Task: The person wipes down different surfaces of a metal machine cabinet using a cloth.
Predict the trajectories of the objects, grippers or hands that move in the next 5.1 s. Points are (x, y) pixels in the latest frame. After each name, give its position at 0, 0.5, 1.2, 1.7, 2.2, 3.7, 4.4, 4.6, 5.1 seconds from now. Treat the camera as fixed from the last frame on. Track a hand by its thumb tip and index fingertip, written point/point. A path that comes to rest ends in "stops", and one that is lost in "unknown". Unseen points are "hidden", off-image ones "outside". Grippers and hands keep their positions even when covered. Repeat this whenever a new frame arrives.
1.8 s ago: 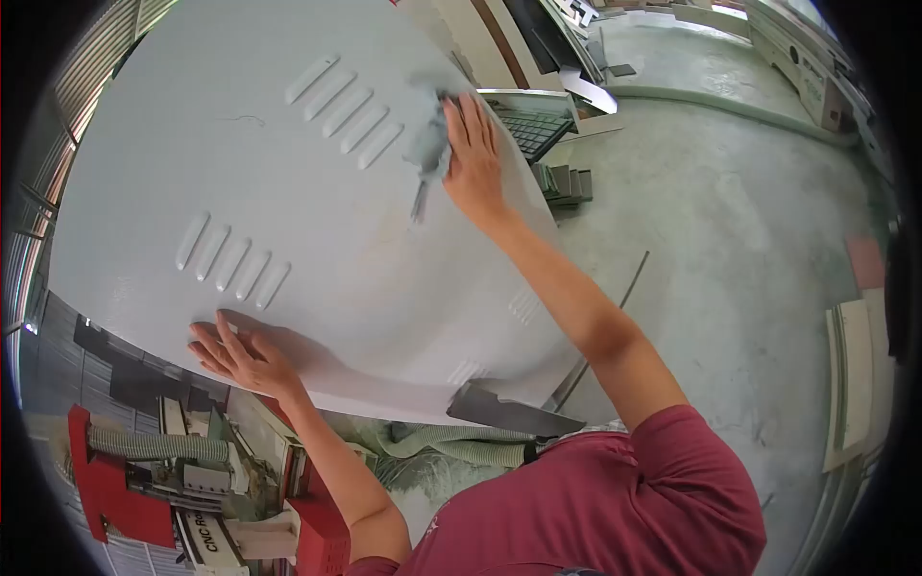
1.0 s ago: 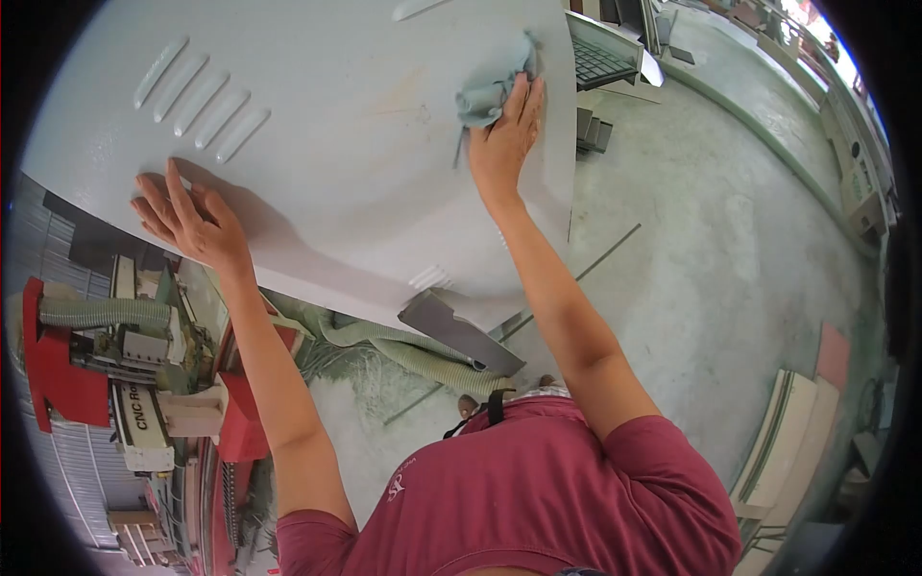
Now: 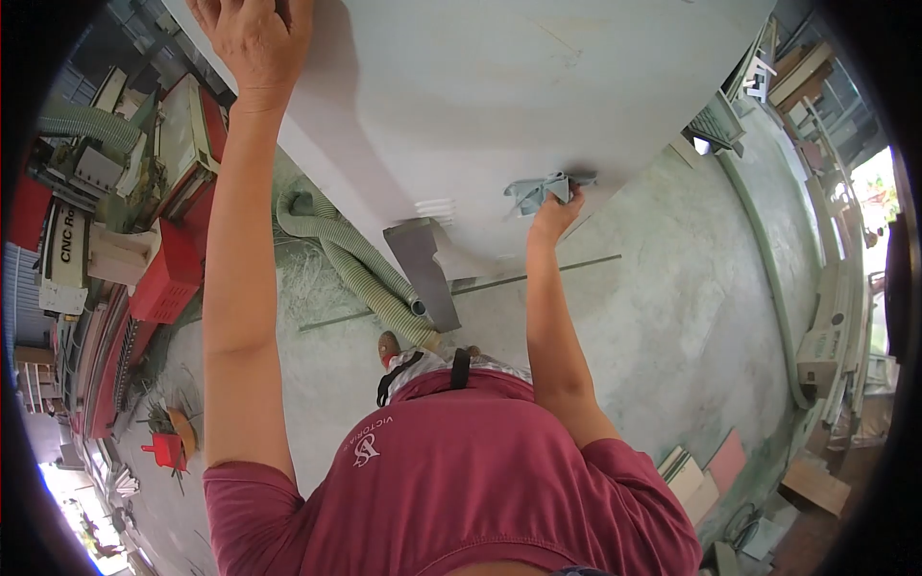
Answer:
blue-gray cleaning cloth: (545, 189) (555, 62) (551, 29) (464, 132) (420, 193) (277, 226) (303, 181) (208, 136) hidden
right hand: (559, 176)/(573, 173) (568, 79)/(586, 45) (555, 41)/(570, 7) unknown

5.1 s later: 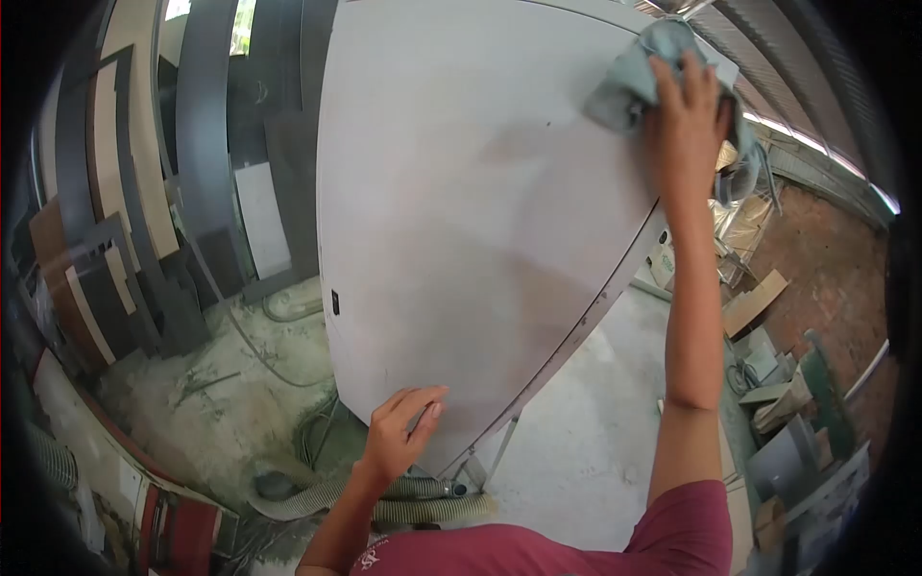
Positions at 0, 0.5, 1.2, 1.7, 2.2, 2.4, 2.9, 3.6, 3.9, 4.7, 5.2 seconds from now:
blue-gray cleaning cloth: (651, 79) (634, 78) (692, 84) (707, 94) (729, 63) (723, 83) outside (330, 130) (340, 276) (374, 146) (399, 127)
left hand: (439, 406)/(444, 389) (463, 418)/(470, 401) (573, 338)/(588, 311) (703, 178)/(738, 121) (709, 96)/(727, 70) (703, 120)/(715, 88) (483, 5)/outside (332, 125)/(321, 120) (332, 255)/(326, 258) (381, 155)/(367, 140) (409, 132)/(394, 113)
right hand: (663, 116)/(659, 71) (608, 122)/(595, 81) (695, 111)/(686, 71) (712, 106)/(695, 88) (697, 198)/(730, 155) (665, 194)/(703, 156) (655, 178)/(696, 153) (645, 176)/(675, 152) (645, 178)/(676, 154) (647, 180)/(678, 155) (651, 185)/(681, 160)

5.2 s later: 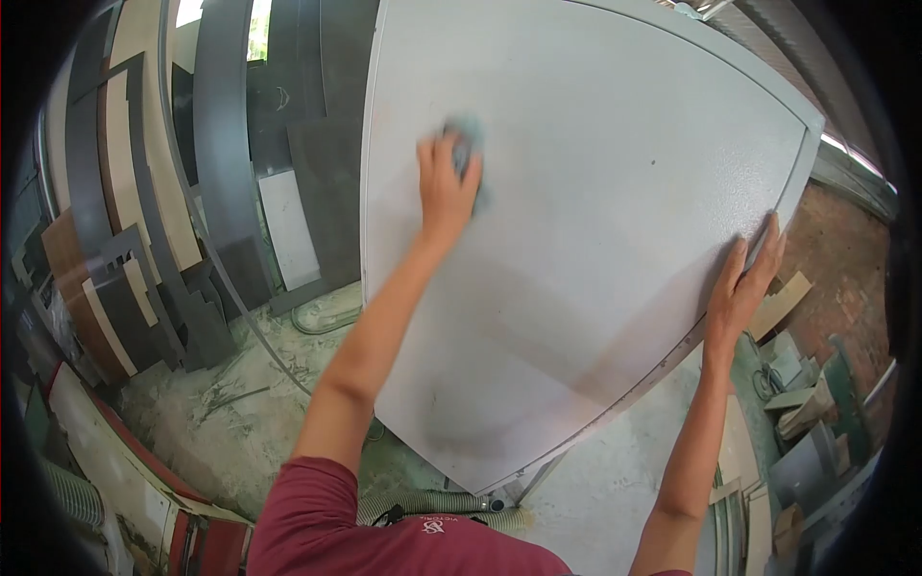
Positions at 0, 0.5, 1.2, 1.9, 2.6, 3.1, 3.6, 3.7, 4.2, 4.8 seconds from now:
blue-gray cleaning cloth: (464, 153) (503, 293) (565, 105) (603, 121) (644, 212) (627, 380) (722, 273) (704, 319) (513, 298) (392, 305)
left hand: (475, 159)/(456, 136) (504, 303)/(497, 288) (565, 96)/(561, 71) (614, 102)/(622, 82) (620, 213)/(629, 206) (612, 372)/(612, 373) (730, 258)/(731, 252) (681, 320)/(688, 321) (511, 307)/(504, 296) (389, 297)/(379, 293)
right hand: (744, 243)/(773, 217) (744, 244)/(772, 219) (722, 296)/(750, 271) (649, 450)/(654, 437) (647, 517)/(651, 509) (633, 516)/(635, 507) (617, 515)/(618, 506) (615, 514)/(616, 505) (614, 502)/(615, 493) (608, 502)/(609, 494)

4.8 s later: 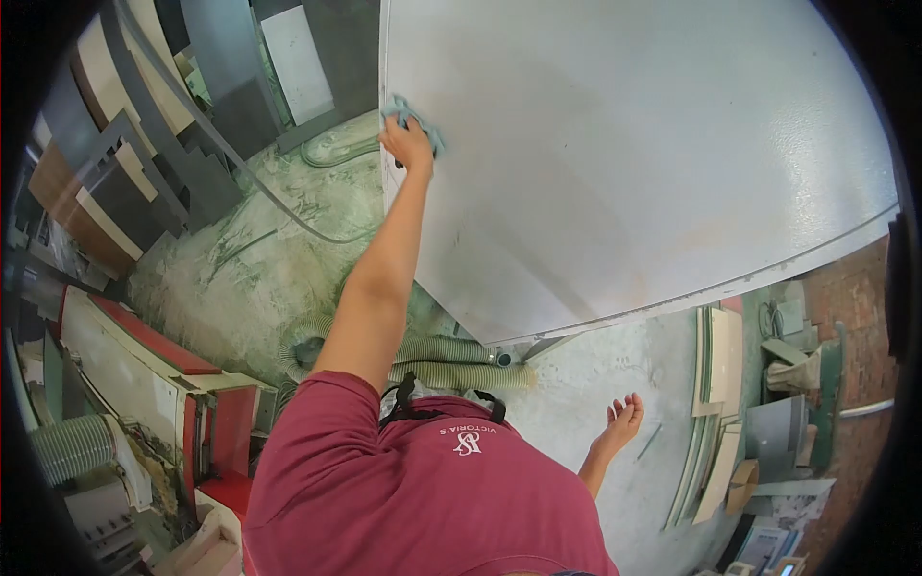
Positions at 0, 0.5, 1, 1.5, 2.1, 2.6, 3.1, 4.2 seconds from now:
blue-gray cleaning cloth: (415, 127) (621, 165) (672, 298) (630, 313) (611, 260) (512, 170) (427, 145) (723, 267)
left hand: (413, 117)/(400, 112) (619, 172)/(604, 148) (665, 305)/(667, 294) (628, 312)/(620, 301) (602, 263)/(587, 248) (506, 174)/(485, 164) (424, 143)/(408, 142) (730, 266)/(728, 240)
right hand: (632, 404)/(634, 394) (627, 396)/(627, 385) (663, 427)/(663, 417) (682, 414)/(682, 405) (661, 388)/(658, 379) (613, 380)/(607, 375) (573, 393)/(568, 387) (646, 433)/(644, 426)

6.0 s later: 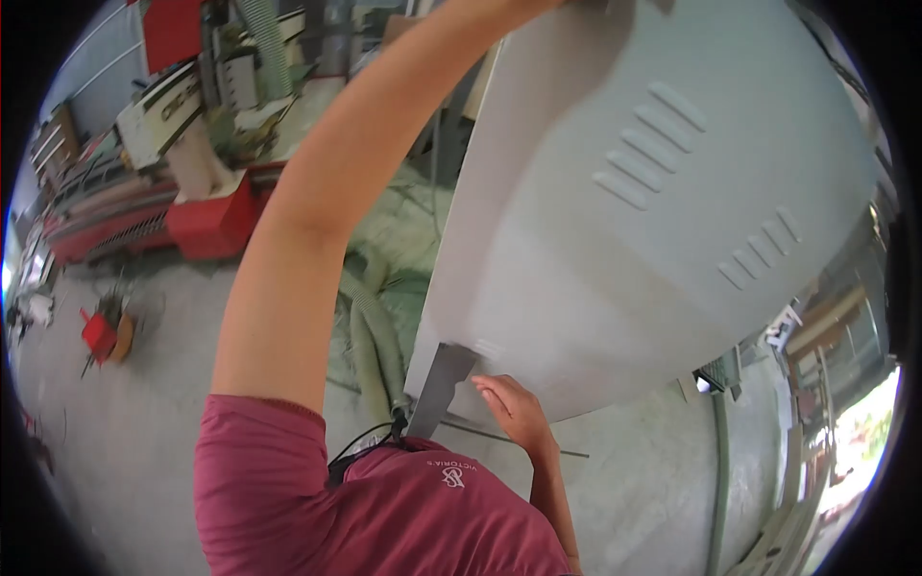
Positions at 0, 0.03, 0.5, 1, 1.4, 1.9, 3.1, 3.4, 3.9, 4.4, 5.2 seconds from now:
blue-gray cleaning cloth: hidden hidden (490, 271) (691, 34) (662, 64) (882, 246) (870, 240) (778, 337) (703, 371) (800, 270) (683, 279)

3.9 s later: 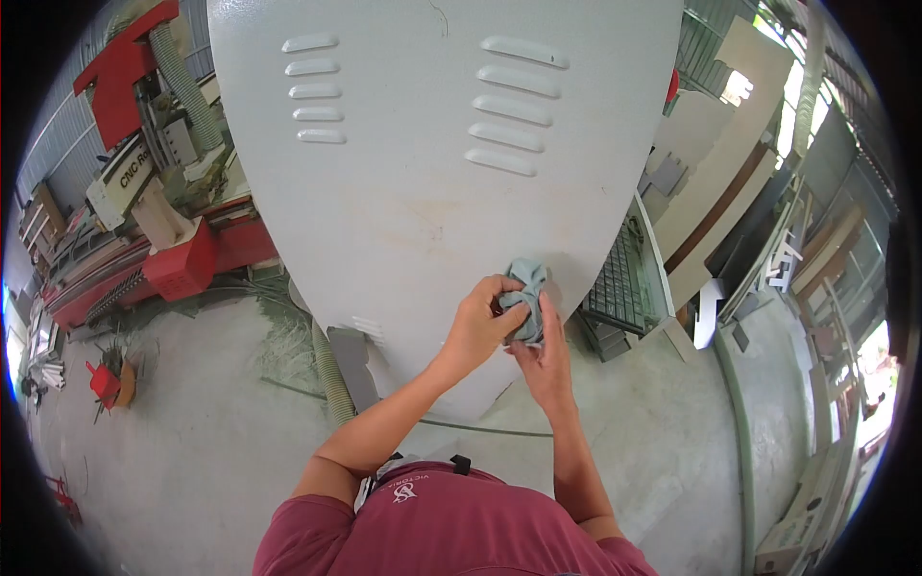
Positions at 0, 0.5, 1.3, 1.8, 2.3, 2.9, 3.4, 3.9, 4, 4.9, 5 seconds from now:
blue-gray cleaning cloth: (524, 295) (567, 90) (387, 182) (362, 145) (389, 109) (339, 41) outside (223, 132) (220, 134) (436, 254) (515, 228)
left hand: (524, 308)/(519, 291) (406, 227)/(363, 175) (373, 247)/(343, 196) (374, 208)/(354, 160) (357, 216)/(363, 170) (342, 227)/(320, 182) (347, 249)/(321, 205) (332, 276)/(317, 244) (316, 271)/(301, 246) (339, 225)/(318, 183) (347, 222)/(323, 182)
right hand: (515, 338)/(539, 293) (584, 135)/(582, 89) (427, 172)/(402, 164) (410, 129)/(367, 109) (423, 135)/(384, 108) (371, 75)/(321, 61) (319, 8)/outside (239, 127)/(226, 130) (237, 123)/(217, 119) (444, 267)/(442, 256) (514, 239)/(524, 226)

